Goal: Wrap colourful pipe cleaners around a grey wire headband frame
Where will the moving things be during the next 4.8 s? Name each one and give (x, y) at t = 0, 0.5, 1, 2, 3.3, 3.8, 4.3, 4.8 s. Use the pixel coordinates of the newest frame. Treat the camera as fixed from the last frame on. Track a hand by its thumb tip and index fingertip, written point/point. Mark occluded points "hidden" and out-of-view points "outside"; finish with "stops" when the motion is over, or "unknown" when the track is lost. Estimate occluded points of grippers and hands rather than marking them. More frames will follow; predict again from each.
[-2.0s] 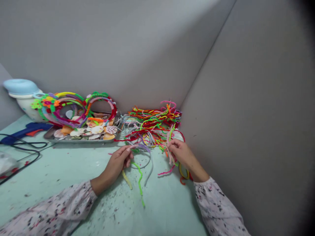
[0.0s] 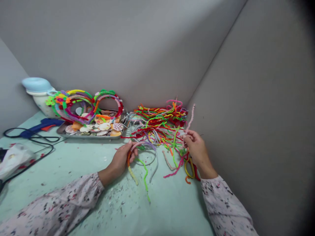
pale pink pipe cleaner: (190, 125) (193, 125) (188, 126) (184, 118) (184, 118) (184, 118) (184, 118) hidden
green pipe cleaner: hidden hidden hidden hidden (150, 118) (157, 119) (157, 119) hidden
right hand: (183, 135)/(184, 131) (190, 135)/(190, 130) (186, 139)/(183, 134) (162, 127)/(159, 127) (156, 118)/(154, 119) (170, 119)/(168, 120) (167, 123)/(166, 121) (179, 117)/(178, 113)

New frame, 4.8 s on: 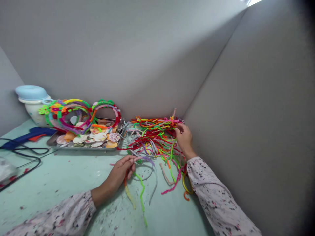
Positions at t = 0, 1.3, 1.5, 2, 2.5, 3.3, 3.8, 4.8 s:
bunch of colourful pipe cleaners: (158, 124) (158, 128) (158, 128) (161, 135) (161, 136) (161, 136) (161, 133) (160, 130)
partly wrapped grey headband: (143, 158) (142, 158) (143, 159) (144, 162) (142, 166) stops
orange pipe cleaner: hidden hidden hidden hidden hidden hidden (138, 127) (117, 98)
left hand: (136, 159)/(138, 160) (135, 159)/(138, 160) (135, 159)/(138, 161) (138, 163)/(141, 162) (139, 138)/(140, 139) (147, 138)/(142, 144) (128, 128)/(127, 132) (112, 120)/(112, 121)
right hand: (177, 128)/(176, 124) (158, 134)/(157, 126) (158, 134)/(157, 127) (162, 136)/(160, 132) (165, 135)/(161, 132) (164, 135)/(161, 131) (164, 134)/(160, 129) (162, 133)/(158, 123)

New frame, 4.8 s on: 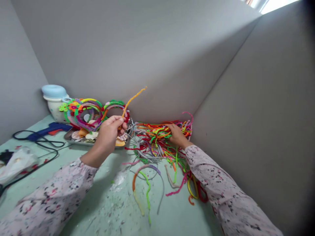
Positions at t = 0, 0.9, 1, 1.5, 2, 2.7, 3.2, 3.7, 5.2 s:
orange pipe cleaner: (131, 100) (132, 99) (133, 99) (137, 102) (173, 152) (178, 158) (175, 158) (177, 159) (181, 166)
left hand: (125, 120)/(125, 121) (125, 121)/(126, 120) (127, 121)/(127, 121) (130, 123)/(129, 125) (159, 164)/(158, 169) (155, 169)/(154, 175) (155, 170)/(152, 180) (154, 169)/(155, 177) (153, 171)/(153, 174)
right hand: (168, 135)/(165, 125) (166, 130)/(165, 123) (165, 134)/(163, 122) (164, 137)/(161, 130) (166, 157)/(160, 158) (171, 159)/(166, 164) (171, 159)/(168, 165) (165, 161)/(163, 166) (158, 168)/(156, 169)

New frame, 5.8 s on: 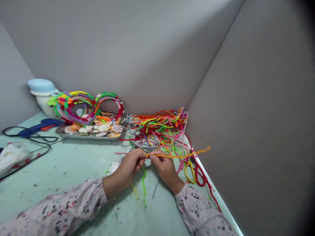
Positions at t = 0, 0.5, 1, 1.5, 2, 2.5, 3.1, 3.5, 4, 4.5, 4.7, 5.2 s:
orange pipe cleaner: (178, 157) (181, 173) (177, 153) (172, 150) (172, 146) (169, 143) (173, 141) (173, 141) (171, 139) (173, 142) stops
left hand: (144, 157)/(143, 161) (144, 153)/(144, 156) (151, 156)/(151, 155) (151, 158)/(149, 160) (153, 167)/(152, 168) (156, 165)/(150, 168) (156, 163)/(150, 162) (152, 161)/(149, 164) (156, 166)/(153, 169) (150, 159)/(149, 167) (149, 158)/(147, 167) (150, 160)/(149, 165)
right hand: (151, 155)/(148, 156) (150, 158)/(147, 156) (155, 153)/(153, 156) (156, 153)/(153, 155) (160, 149)/(158, 151) (158, 151)/(155, 156) (157, 152)/(156, 157) (159, 150)/(157, 157) (161, 149)/(158, 155) (166, 146)/(162, 151) stops

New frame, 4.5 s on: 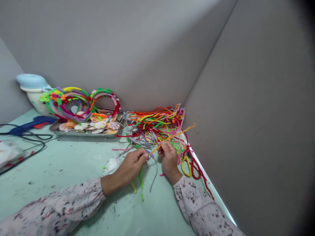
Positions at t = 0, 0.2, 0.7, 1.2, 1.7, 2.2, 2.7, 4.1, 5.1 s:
orange pipe cleaner: (170, 138) (169, 138) (169, 137) (167, 137) (166, 138) (165, 143) (171, 143) (147, 163) (135, 170)
left hand: (148, 154)/(146, 162) (146, 153)/(145, 162) (148, 155)/(147, 160) (154, 157)/(148, 164) (153, 158)/(152, 166) (154, 157)/(156, 165) (154, 159)/(155, 162) (156, 158)/(160, 159) (150, 152)/(152, 157)
right hand: (163, 142)/(159, 147) (164, 142)/(161, 147) (162, 142)/(159, 147) (162, 143)/(158, 147) (164, 141)/(161, 144) (169, 138)/(168, 140) (183, 130)/(181, 133) (163, 136)/(161, 140) (163, 136)/(162, 141)

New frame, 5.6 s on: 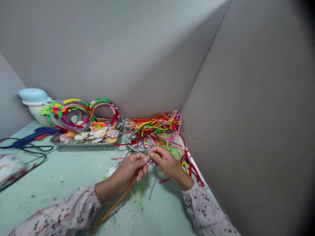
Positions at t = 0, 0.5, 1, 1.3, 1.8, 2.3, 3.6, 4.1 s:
orange pipe cleaner: (127, 189) (125, 191) (125, 190) (126, 192) (124, 191) (124, 192) (121, 194) (121, 195)
right hand: (151, 154)/(149, 156) (150, 156)/(148, 156) (150, 157)/(149, 158) (154, 159)/(152, 160) (151, 156)/(149, 154) (153, 159)/(150, 161) (152, 162)/(149, 164) (153, 156)/(151, 156)

